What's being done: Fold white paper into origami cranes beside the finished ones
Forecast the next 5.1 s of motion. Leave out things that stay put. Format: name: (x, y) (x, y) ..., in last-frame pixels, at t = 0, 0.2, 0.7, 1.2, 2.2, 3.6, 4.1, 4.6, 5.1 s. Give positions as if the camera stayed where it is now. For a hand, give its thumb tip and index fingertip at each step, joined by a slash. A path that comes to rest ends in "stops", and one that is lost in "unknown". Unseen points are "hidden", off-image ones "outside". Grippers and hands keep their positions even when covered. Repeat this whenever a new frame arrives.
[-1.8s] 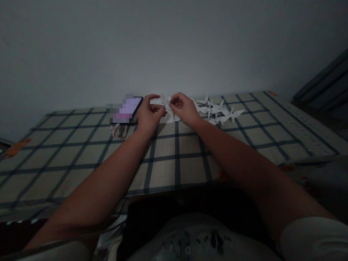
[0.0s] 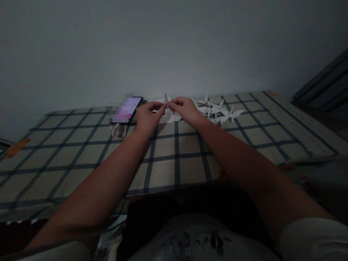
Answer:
left hand: (166, 106)/(164, 107) (166, 108)/(160, 99) (167, 108)/(159, 99) (166, 109)/(160, 98) (165, 106)/(155, 94) (166, 107)/(159, 99) stops
right hand: (167, 103)/(169, 105) (168, 106)/(168, 99) (168, 108)/(165, 98) (169, 108)/(166, 98) (170, 101)/(167, 92) (168, 103)/(166, 103) (168, 103)/(168, 104) (170, 96)/(170, 100) (168, 103)/(170, 106)

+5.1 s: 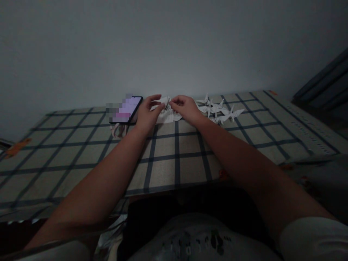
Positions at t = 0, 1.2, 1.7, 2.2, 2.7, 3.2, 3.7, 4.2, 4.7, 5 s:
left hand: (165, 105)/(161, 98) (160, 100)/(155, 105) (165, 104)/(163, 104) (165, 102)/(162, 107) (159, 98)/(160, 104) (157, 100)/(157, 103) (157, 97)/(157, 101) (155, 101)/(155, 103) (155, 103)/(156, 105) (156, 105)/(157, 105)
right hand: (168, 103)/(170, 106) (172, 101)/(174, 103) (169, 103)/(171, 103) (169, 100)/(170, 103) (171, 97)/(172, 98) (173, 98)/(174, 98) (172, 97)/(173, 97) (177, 98)/(178, 92) (179, 101)/(180, 98) (181, 102)/(179, 98)

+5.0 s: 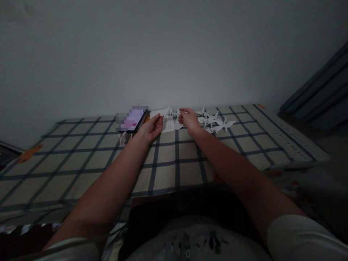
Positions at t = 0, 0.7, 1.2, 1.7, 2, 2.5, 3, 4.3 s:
white origami crane: (173, 114) (191, 121) (220, 130) (226, 132) (226, 134) (226, 135) (227, 137) (227, 137)
printed white paper sheet: (164, 121) (164, 121) (164, 121) (164, 121) (164, 121) (164, 121) (164, 121) (157, 126)
left hand: (159, 116)/(160, 115) (179, 125)/(180, 127) (210, 129)/(210, 131) unknown
right hand: (181, 113)/(179, 110) (201, 116)/(199, 116) (228, 127)/(228, 128) (236, 132)/(232, 126) (236, 132)/(232, 127) (237, 133)/(232, 129) (246, 127)/(239, 122) (163, 133)/(163, 126)

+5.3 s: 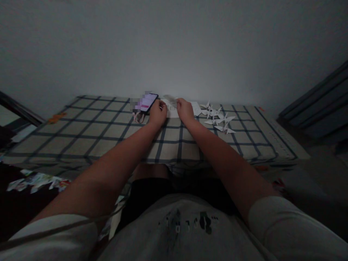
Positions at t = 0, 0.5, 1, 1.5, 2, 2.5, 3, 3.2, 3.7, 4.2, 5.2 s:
printed white paper sheet: (170, 107) (170, 95) (165, 95) (171, 94) (171, 96) (173, 97) (174, 97) (173, 97) stops
left hand: (165, 106)/(165, 105) (167, 94)/(175, 93) unknown
right hand: (179, 103)/(176, 101) (175, 111)/(171, 106) (173, 114)/(171, 105) (178, 102)/(178, 107) (180, 101)/(182, 99) (180, 101)/(180, 104) stops

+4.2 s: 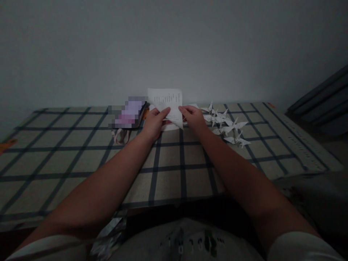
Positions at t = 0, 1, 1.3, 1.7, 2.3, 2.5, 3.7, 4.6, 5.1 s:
printed white paper sheet: (167, 104) (165, 106) (165, 107) (169, 105) (172, 103) (173, 104) (170, 106) (165, 102) (161, 100)
left hand: (170, 108)/(170, 106) (173, 112)/(171, 107) (173, 112)/(171, 107) (170, 108)/(169, 106) (164, 103)/(163, 108) (164, 104)/(162, 108) unknown
right hand: (178, 106)/(177, 111) (177, 108)/(176, 113) (177, 107)/(177, 111) (181, 106)/(180, 109) (184, 104)/(183, 108) (184, 104)/(184, 107) (184, 106)/(183, 108) (184, 101)/(180, 105) (176, 111)/(177, 113)

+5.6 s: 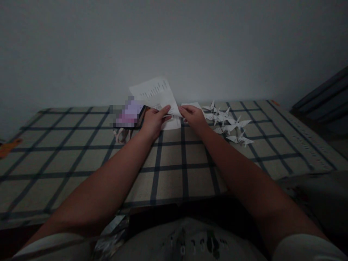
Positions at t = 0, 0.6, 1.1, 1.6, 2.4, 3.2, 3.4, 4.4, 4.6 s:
printed white paper sheet: (157, 96) (156, 96) (155, 95) (156, 96) (154, 95) (155, 95) (152, 94) (159, 98) (172, 104)
left hand: (171, 106)/(170, 107) (170, 106)/(169, 107) (174, 108)/(170, 108) (173, 108)/(170, 106) (172, 106)/(169, 110) (176, 111)/(172, 111) (175, 110)/(171, 109) (164, 102)/(162, 108) (173, 108)/(172, 111)
right hand: (178, 108)/(177, 111) (175, 112)/(177, 113) (175, 110)/(177, 113) (176, 111)/(178, 115) (176, 111)/(178, 116) (176, 111)/(178, 116) (175, 111)/(178, 117) (176, 112)/(180, 118) (179, 106)/(182, 112)

